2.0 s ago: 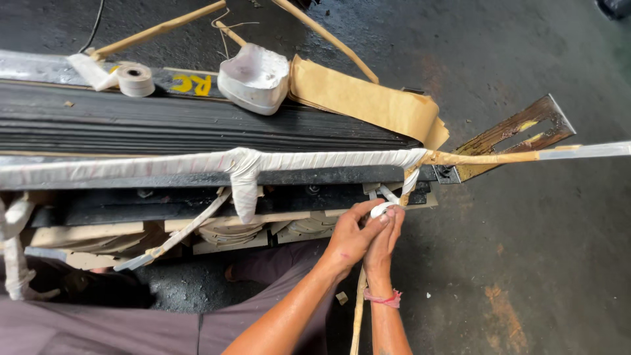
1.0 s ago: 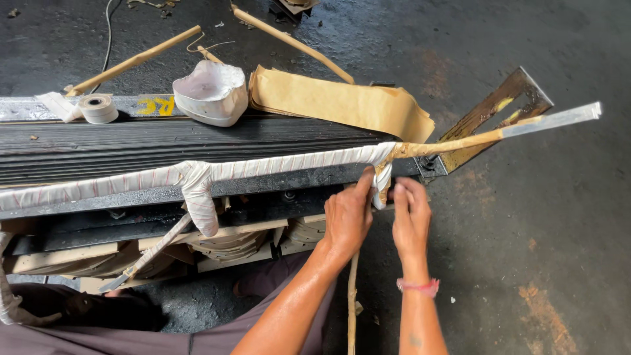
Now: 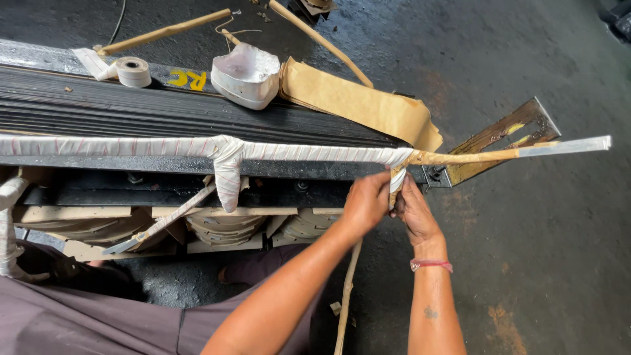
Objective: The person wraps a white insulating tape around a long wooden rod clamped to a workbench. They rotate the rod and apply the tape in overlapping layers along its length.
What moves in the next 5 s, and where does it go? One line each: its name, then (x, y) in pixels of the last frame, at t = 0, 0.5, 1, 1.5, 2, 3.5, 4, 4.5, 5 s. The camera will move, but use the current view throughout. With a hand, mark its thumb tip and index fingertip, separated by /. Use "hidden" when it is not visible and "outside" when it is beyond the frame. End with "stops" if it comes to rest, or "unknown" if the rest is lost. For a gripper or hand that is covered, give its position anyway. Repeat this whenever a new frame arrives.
small roll of white tape: hidden (408, 197) (407, 232) (399, 230) (379, 211) (385, 187) (376, 197) (424, 215) (393, 220)
left hand: (391, 180)/(397, 179) (381, 204)/(389, 194) (399, 224)/(404, 232) (394, 221)/(403, 226) (378, 223)/(382, 196) (375, 194)/(377, 185) (375, 200)/(373, 192) (412, 216)/(410, 213) (387, 226)/(389, 214)
right hand: (404, 179)/(388, 170) (409, 196)/(409, 196) (414, 221)/(402, 222) (414, 219)/(398, 213) (389, 213)/(377, 202) (405, 181)/(389, 187) (377, 188)/(368, 193) (423, 202)/(419, 214) (407, 210)/(391, 217)

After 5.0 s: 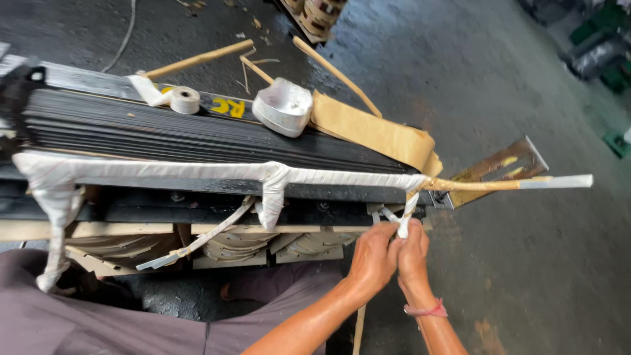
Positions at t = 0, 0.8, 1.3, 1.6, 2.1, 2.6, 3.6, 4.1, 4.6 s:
small roll of white tape: (402, 231) (395, 204) (391, 203) (393, 206) (403, 201) (416, 213) (387, 211) (378, 204) (393, 204)
left hand: (399, 238)/(400, 226) (396, 209)/(394, 193) (390, 205)/(393, 185) (396, 202)/(398, 186) (391, 195)/(391, 193) (399, 212)/(402, 203) (375, 219)/(380, 199) (386, 210)/(381, 192) (397, 199)/(399, 189)
right hand: (413, 221)/(398, 228) (420, 211)/(404, 219) (405, 190)/(393, 186) (404, 191)/(391, 191) (403, 194)/(397, 192) (419, 204)/(412, 209) (388, 213)/(380, 208) (388, 210)/(378, 200) (405, 186)/(397, 191)

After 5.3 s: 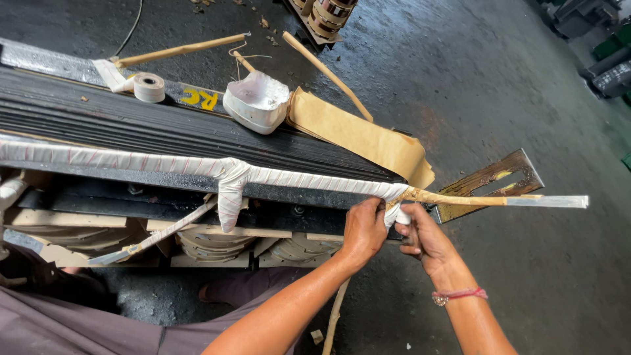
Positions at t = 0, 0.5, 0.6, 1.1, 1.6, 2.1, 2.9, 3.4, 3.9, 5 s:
small roll of white tape: (402, 217) (410, 226) (412, 226) (419, 239) (383, 213) (380, 204) (397, 206) (407, 208) (408, 185) hidden
left hand: (382, 208)/(384, 205) (390, 230)/(400, 239) (398, 223)/(416, 239) (411, 217)/(425, 227) (381, 216)/(383, 196) (381, 206)/(387, 203) (382, 198)/(388, 198) (397, 209)/(389, 200) (388, 206)/(396, 187) (380, 197)/(384, 177)
right hand: (405, 205)/(401, 210) (412, 214)/(412, 224) (416, 214)/(412, 228) (433, 224)/(416, 227) (400, 213)/(390, 214) (403, 217)/(408, 203) (392, 212)/(390, 196) (404, 216)/(416, 200) (396, 184)/(420, 182) (370, 179)/(374, 171)

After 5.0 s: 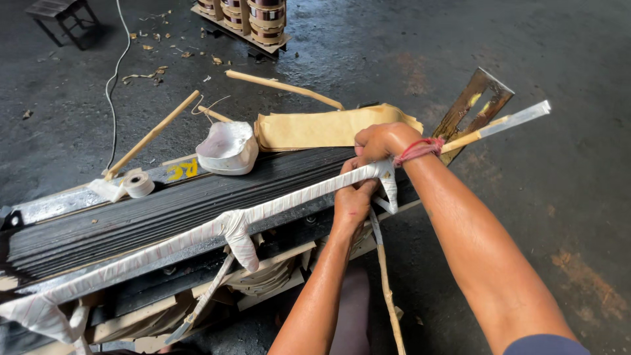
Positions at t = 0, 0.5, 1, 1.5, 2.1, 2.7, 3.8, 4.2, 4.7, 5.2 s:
small roll of white tape: hidden hidden (384, 191) (394, 188) (405, 180) hidden (396, 181) (391, 170) (398, 158) (388, 149)
left hand: (377, 181)/(372, 160) (373, 181)/(370, 165) (385, 194)/(378, 186) (402, 191)/(391, 189) (392, 196)/(393, 183) (383, 193)/(382, 187) (386, 186)/(392, 176) (385, 179)/(395, 166) (386, 171)/(391, 155) (384, 156)/(377, 152)
right hand: (361, 167)/(363, 157) (407, 183)/(421, 187) (386, 202)/(392, 189) (387, 200)/(401, 182) (401, 183)/(413, 177) (395, 178)/(383, 175) (393, 184)/(409, 189) (392, 177)/(404, 189) (424, 184)/(431, 184) (392, 170)/(401, 155)

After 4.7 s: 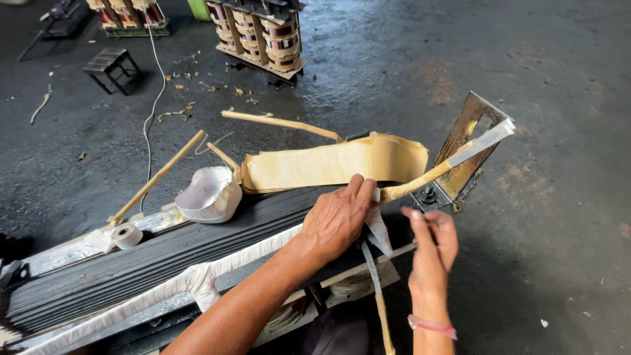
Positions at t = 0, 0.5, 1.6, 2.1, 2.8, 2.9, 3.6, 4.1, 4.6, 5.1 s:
small roll of white tape: (376, 194) (371, 182) (382, 220) (382, 204) (382, 186) (384, 188) (405, 218) (398, 204) (391, 190) (384, 175)
left hand: (364, 209)/(367, 192) (366, 190)/(360, 185) (361, 233)/(367, 209) (366, 206)/(361, 191) (383, 186)/(390, 183) (378, 182)/(383, 180) (400, 204)/(416, 209) (398, 194)/(417, 203) (378, 232)/(390, 209) (374, 178)/(379, 168)
right hand: (415, 216)/(424, 216) (378, 204)/(385, 187) (380, 231)/(394, 219) (377, 225)/(383, 219) (376, 193)/(388, 187) (378, 193)/(391, 189) (409, 229)/(413, 220) (412, 225)/(407, 202) (402, 216)/(408, 201) (410, 208)/(426, 199)

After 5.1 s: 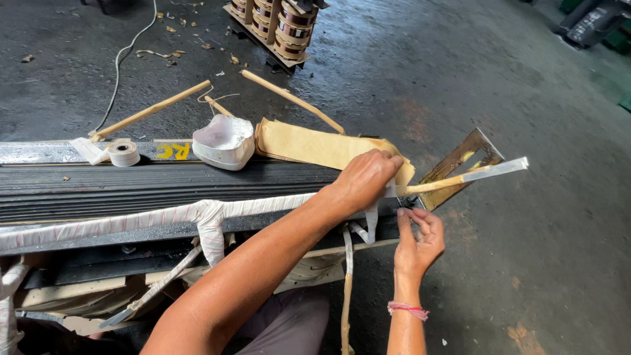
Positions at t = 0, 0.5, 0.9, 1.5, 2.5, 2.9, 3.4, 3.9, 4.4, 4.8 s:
small roll of white tape: (392, 177) (394, 177) (401, 180) (402, 208) (399, 180) (404, 187) (406, 193) (407, 207) stops
left hand: (383, 177)/(391, 170) (392, 181)/(402, 162) (400, 188)/(409, 171) (392, 205)/(390, 201) (388, 189)/(391, 181) (397, 189)/(412, 176) (404, 185)/(411, 180) (396, 219)/(400, 205) (418, 212)/(407, 217) (420, 207)/(421, 225)
right hand: (401, 213)/(416, 209) (382, 189)/(404, 181) (390, 192)/(407, 177) (399, 217)/(415, 209) (424, 207)/(432, 201) (414, 171)/(393, 167) (422, 176)/(399, 182) (423, 196)/(409, 198) (426, 209)/(404, 207) (432, 213)/(420, 214)

